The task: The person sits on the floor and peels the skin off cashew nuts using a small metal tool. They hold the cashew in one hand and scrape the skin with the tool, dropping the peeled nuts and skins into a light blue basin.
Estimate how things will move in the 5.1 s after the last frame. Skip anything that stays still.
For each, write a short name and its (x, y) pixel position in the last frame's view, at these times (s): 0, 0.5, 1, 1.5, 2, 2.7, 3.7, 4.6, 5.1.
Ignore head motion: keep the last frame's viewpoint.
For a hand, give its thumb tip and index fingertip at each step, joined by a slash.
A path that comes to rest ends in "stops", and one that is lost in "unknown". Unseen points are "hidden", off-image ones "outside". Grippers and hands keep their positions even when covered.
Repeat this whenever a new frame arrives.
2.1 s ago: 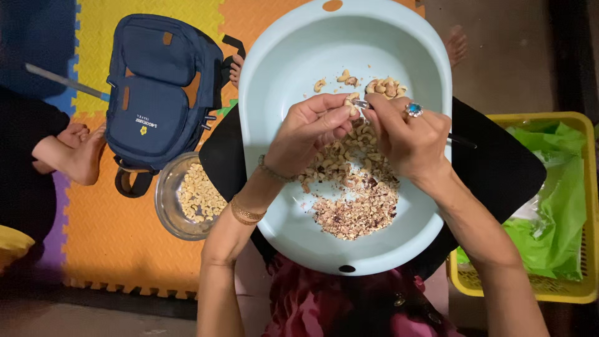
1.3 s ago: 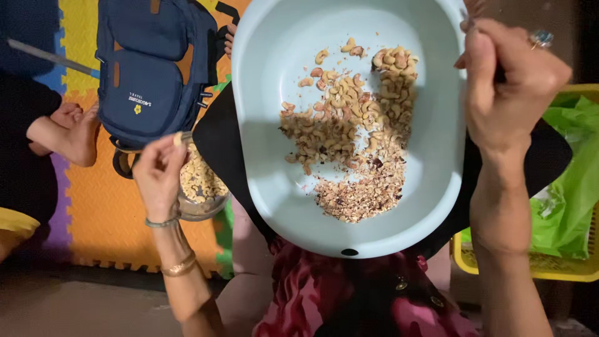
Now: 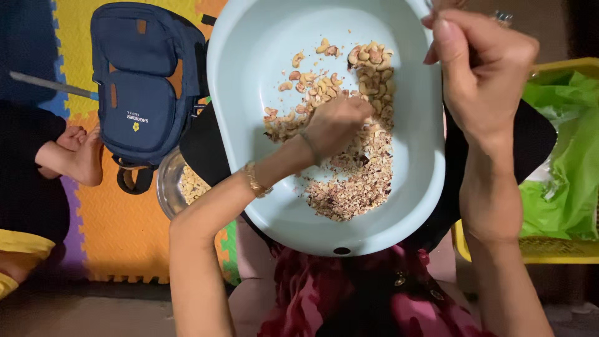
small metal peeling knife: (430, 7) (366, 79) (348, 86) (350, 86) (350, 78) (343, 93) (358, 76) (346, 81) (349, 80)
cashew nut: hidden (355, 94) (341, 76) (339, 78) (332, 80) (334, 81) (339, 94) (334, 86) (334, 83)
left hand: (355, 106)/(355, 128) (345, 106)/(360, 91) (332, 92)/(338, 79) (332, 95)/(340, 80) (324, 95)/(330, 83) (329, 98)/(330, 83) (328, 98)/(345, 91) (321, 84)/(334, 80) (332, 93)/(339, 74)
right hand: (441, 19)/(425, 30) (362, 97)/(365, 82) (358, 93)/(349, 86) (357, 91)/(350, 84) (362, 89)/(350, 80) (348, 99)/(336, 87) (347, 90)/(352, 88) (351, 91)/(340, 72) (353, 88)/(347, 83)

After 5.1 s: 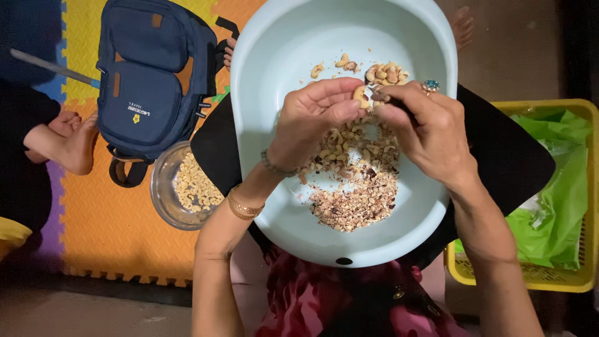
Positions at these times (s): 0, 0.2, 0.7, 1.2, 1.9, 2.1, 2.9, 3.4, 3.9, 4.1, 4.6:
small metal peeling knife: (374, 95) (368, 103) (369, 92) (362, 90) (367, 98) (368, 97) (368, 95) (375, 88) (382, 89) (382, 90) (367, 88)
cashew nut: (360, 95) (356, 93) (352, 121) hidden hidden hidden hidden hidden hidden hidden hidden
cashew nut: hidden hidden hidden hidden hidden hidden hidden (367, 96) (368, 102) (368, 103) (355, 88)
left hand: (358, 105)/(365, 88) (352, 105)/(358, 91) (353, 135)/(357, 121) (176, 172)/(173, 170) (275, 105)/(281, 108) (297, 120)/(287, 123) (336, 84)/(335, 94) (357, 103)/(366, 97) (361, 106)/(374, 93) (360, 108)/(372, 93) (345, 99)/(357, 78)
right hand: (379, 103)/(372, 98) (374, 109)/(364, 107) (380, 98)/(373, 96) (368, 99)/(366, 95) (374, 104)/(385, 99) (376, 103)/(392, 104) (376, 101)/(390, 105) (372, 99)/(380, 86) (378, 101)/(380, 94) (378, 100)/(380, 92) (376, 95)/(362, 87)

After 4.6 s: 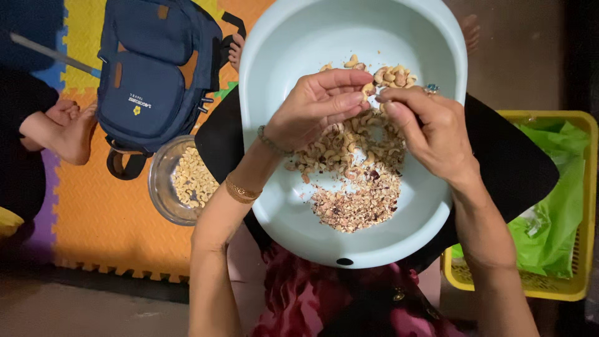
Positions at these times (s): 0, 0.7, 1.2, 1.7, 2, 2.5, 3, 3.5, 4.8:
small metal peeling knife: (379, 92) (374, 110) (374, 96) (373, 97) (380, 91) (390, 94) (385, 94) (376, 99) (373, 99)
cashew nut: (367, 91) (367, 98) (365, 96) (364, 97) (370, 107) (377, 102) (372, 97) (370, 94) (364, 94)
left hand: (356, 101)/(369, 81) (357, 111)/(369, 91) (355, 109)/(368, 92) (355, 109)/(369, 92) (360, 112)/(375, 99) (371, 117)/(382, 99) (371, 109)/(377, 95) (366, 107)/(370, 95) (354, 107)/(366, 92)
right hand: (388, 99)/(374, 91) (383, 110)/(369, 106) (378, 103)/(378, 90) (383, 106)/(374, 98) (378, 108)/(382, 90) (382, 101)/(384, 102) (397, 92)/(383, 99) (388, 106)/(376, 99) (383, 106)/(371, 99)

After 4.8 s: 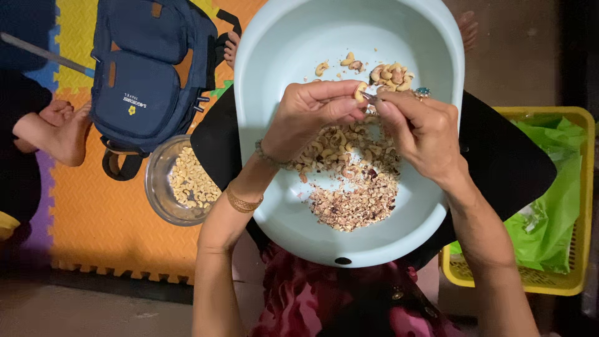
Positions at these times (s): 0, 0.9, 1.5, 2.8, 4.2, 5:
small metal peeling knife: (370, 97) (368, 96) (379, 81) (370, 98) (366, 106) (367, 106)
left hand: (350, 106)/(363, 90) (348, 105)/(360, 90) (352, 113)/(364, 97) (356, 109)/(365, 97) (355, 111)/(353, 90) (361, 116)/(352, 89)
right hand: (380, 104)/(368, 97) (379, 102)/(373, 98) (390, 93)/(381, 91) (379, 106)/(370, 105) (377, 110)/(366, 109) (379, 108)/(368, 111)

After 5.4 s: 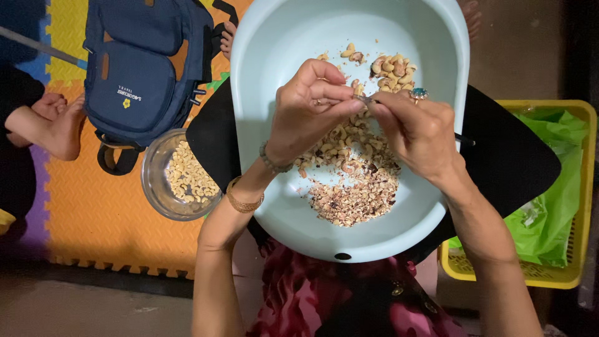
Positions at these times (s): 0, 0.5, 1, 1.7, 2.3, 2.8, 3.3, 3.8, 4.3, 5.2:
small metal peeling knife: (365, 99) (365, 96) (386, 83) (396, 74) (403, 74) (399, 78) (402, 85) (395, 88) (402, 93) (394, 95)
cashew nut: (358, 95) (356, 96) (308, 93) hidden hidden hidden hidden hidden hidden hidden
cashew nut: hidden hidden hidden hidden hidden (356, 73) (384, 97) (375, 92) (388, 103) (379, 89)
left hand: (361, 107)/(342, 86) (359, 109)/(336, 95) (313, 107)/(312, 83) (178, 150)/(164, 139) (332, 87)/(332, 86) (359, 81)/(364, 67) (391, 103)/(386, 93) (377, 90)/(366, 92) (386, 111)/(383, 97) (376, 103)/(383, 77)
right hand: (377, 108)/(372, 100) (375, 104)/(372, 105) (396, 87)/(386, 94) (408, 79)/(401, 86) (414, 80)/(408, 83) (406, 83)/(400, 91) (394, 97)/(395, 89) (399, 97)/(391, 88) (391, 97)/(393, 90) (406, 99)/(395, 93)

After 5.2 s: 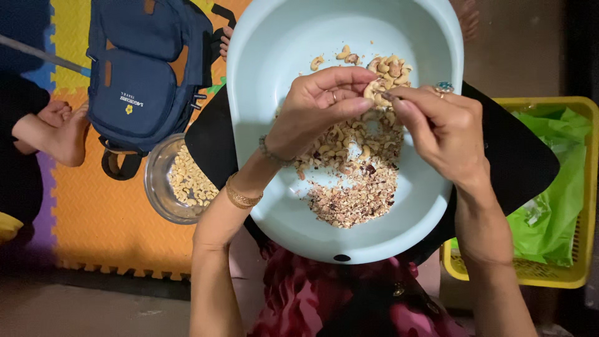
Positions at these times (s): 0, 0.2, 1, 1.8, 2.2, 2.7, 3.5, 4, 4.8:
small metal peeling knife: (387, 96) (380, 99) (378, 105) (390, 90) (382, 93) (371, 98) (389, 86) (372, 96) (373, 101)
cashew nut: (372, 91) (370, 91) (368, 97) (362, 98) (365, 101) (364, 96) (365, 104) (359, 90) (366, 98)
left hand: (369, 105)/(376, 79) (367, 106)/(372, 80) (362, 111)/(366, 91) (351, 107)/(361, 96) (352, 105)/(369, 96) (349, 99)/(365, 88) (366, 115)/(371, 104) (362, 104)/(356, 81) (365, 113)/(371, 87)
right hand: (398, 100)/(388, 94) (389, 108)/(382, 95) (390, 108)/(374, 101) (404, 100)/(393, 81) (388, 98)/(377, 88) (385, 104)/(372, 98) (394, 91)/(395, 76) (386, 106)/(377, 94) (384, 107)/(373, 102)

